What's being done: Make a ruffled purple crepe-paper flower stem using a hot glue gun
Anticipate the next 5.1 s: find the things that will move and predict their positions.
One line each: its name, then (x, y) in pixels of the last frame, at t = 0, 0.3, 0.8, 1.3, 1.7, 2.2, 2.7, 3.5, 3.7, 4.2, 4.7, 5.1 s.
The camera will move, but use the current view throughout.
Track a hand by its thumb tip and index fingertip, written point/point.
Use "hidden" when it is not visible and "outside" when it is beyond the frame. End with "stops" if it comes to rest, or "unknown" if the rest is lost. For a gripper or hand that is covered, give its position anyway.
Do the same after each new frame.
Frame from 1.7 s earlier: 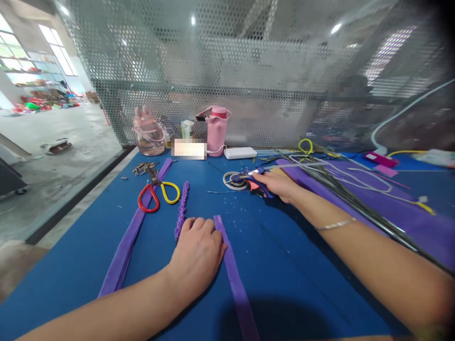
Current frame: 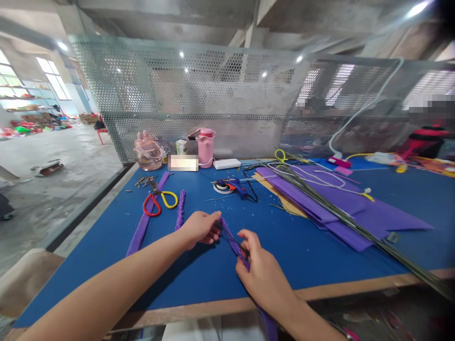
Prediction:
purple crepe-paper strip: (245, 262) (247, 266) (232, 249) (230, 258) (224, 245) (229, 247) (227, 254) (237, 257) (235, 260) (236, 265) stops
thin dark green stem wire: (242, 251) (241, 251) (260, 210) (248, 209) (238, 209) (220, 208) (226, 207) (231, 210) (230, 215) hidden hidden hidden
left hand: (224, 213)/(222, 228) (231, 223)/(221, 236) (224, 205)/(216, 194) (233, 229)/(234, 225) (218, 205)/(217, 204) (217, 206)/(214, 196) (204, 201)/(212, 198) (206, 200)/(210, 205) (210, 202)/(209, 209) (211, 212)/(209, 209) (213, 215)/(215, 211) (209, 201)/(215, 212)
right hand: (244, 259)/(236, 235) (246, 262)/(236, 239) (245, 199)/(239, 205) (225, 198)/(227, 204) (230, 195)/(231, 202) (221, 205)/(217, 209) (223, 209)/(215, 211) (224, 209)/(218, 210) (223, 210)/(217, 212) (219, 215)/(215, 215) (220, 214)/(219, 218) (221, 219)/(221, 220)

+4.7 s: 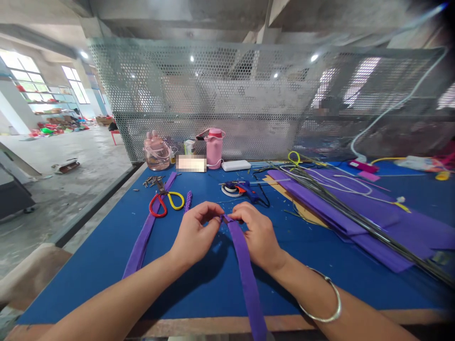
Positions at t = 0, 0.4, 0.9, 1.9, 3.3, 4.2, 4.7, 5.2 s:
blue hot glue gun: (243, 188) (243, 188) (243, 188) (244, 188) (239, 206) (241, 208) (241, 189) (245, 189)
purple crepe-paper strip: (247, 277) (249, 276) (249, 281) (240, 284) (242, 289) (242, 289) (239, 283) (239, 281)
left hand: (222, 220)/(224, 216) (217, 204)/(223, 216) (223, 221)/(227, 228) (220, 229)/(223, 227) (219, 230)/(217, 199) (220, 230)/(217, 200) (219, 230)/(220, 207) (210, 213)/(209, 198)
right hand: (230, 219)/(228, 223) (231, 225)/(230, 226) (232, 221)/(229, 226) (246, 183)/(252, 188) (242, 210)/(243, 208) (246, 213)/(249, 211) (244, 189)/(248, 194) (235, 221)/(234, 225)

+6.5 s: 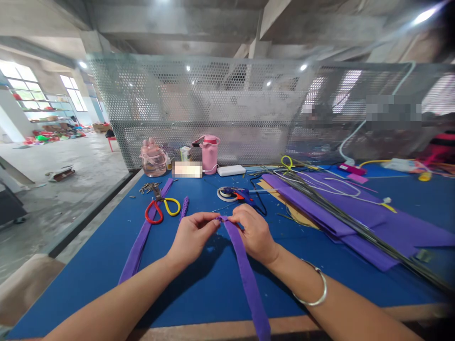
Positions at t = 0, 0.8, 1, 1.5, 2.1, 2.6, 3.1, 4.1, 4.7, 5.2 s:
blue hot glue gun: (239, 193) (239, 193) (239, 193) (239, 193) (239, 193) (239, 193) (239, 193) (244, 195) (234, 213) (233, 214)
purple crepe-paper strip: (248, 278) (249, 282) (247, 283) (250, 286) (254, 288) (266, 294) (255, 287) (245, 288) (247, 294) (246, 294)
thin dark green stem wire: hidden hidden hidden hidden hidden hidden (250, 240) (257, 247) stops
left hand: (224, 220)/(220, 214) (225, 223)/(221, 219) (222, 225)/(222, 222) (222, 215)/(218, 220) (216, 224)/(219, 222) (217, 237)/(219, 244) (205, 216)/(212, 212) (207, 227)/(217, 216) (201, 228)/(214, 208) (205, 231)/(216, 210)
right hand: (230, 221)/(228, 226) (229, 223)/(228, 226) (229, 220)/(227, 226) (228, 228)/(224, 231) (225, 224)/(226, 229) (222, 229)/(224, 234) (226, 229)/(223, 225) (247, 199)/(244, 203) (241, 220)/(233, 213) (241, 220)/(232, 214)

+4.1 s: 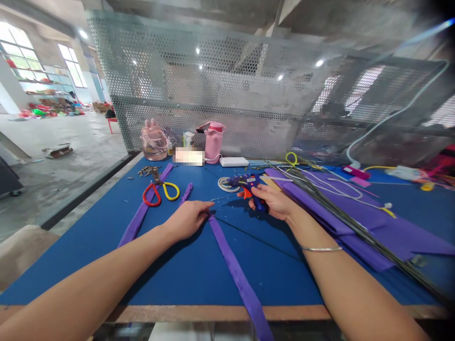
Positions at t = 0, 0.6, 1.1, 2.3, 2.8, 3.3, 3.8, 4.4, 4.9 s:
blue hot glue gun: (247, 185) (235, 202) (234, 203) (242, 188) stops
purple crepe-paper strip: (238, 275) (240, 280) (239, 281) (230, 276) (232, 267) (248, 266) (248, 267) (256, 265) (259, 270)
thin dark green stem wire: (255, 237) (252, 235) (252, 236) (251, 236) (245, 217) hidden hidden hidden hidden
left hand: (205, 214)/(216, 204) (199, 214)/(214, 196) (203, 217)/(215, 198) (204, 213)/(209, 215) (218, 200)/(215, 201) (221, 203)/(215, 196) (216, 195)/(214, 191) (226, 210)/(221, 208) (225, 207)/(223, 212)
right hand: (249, 189)/(246, 193) (242, 209)/(234, 202) (241, 209)/(232, 203) (245, 195)/(248, 190) (229, 214)/(221, 203) (231, 211)/(229, 215) (232, 217)/(229, 222) (236, 213)/(233, 216) (235, 219)/(227, 222)

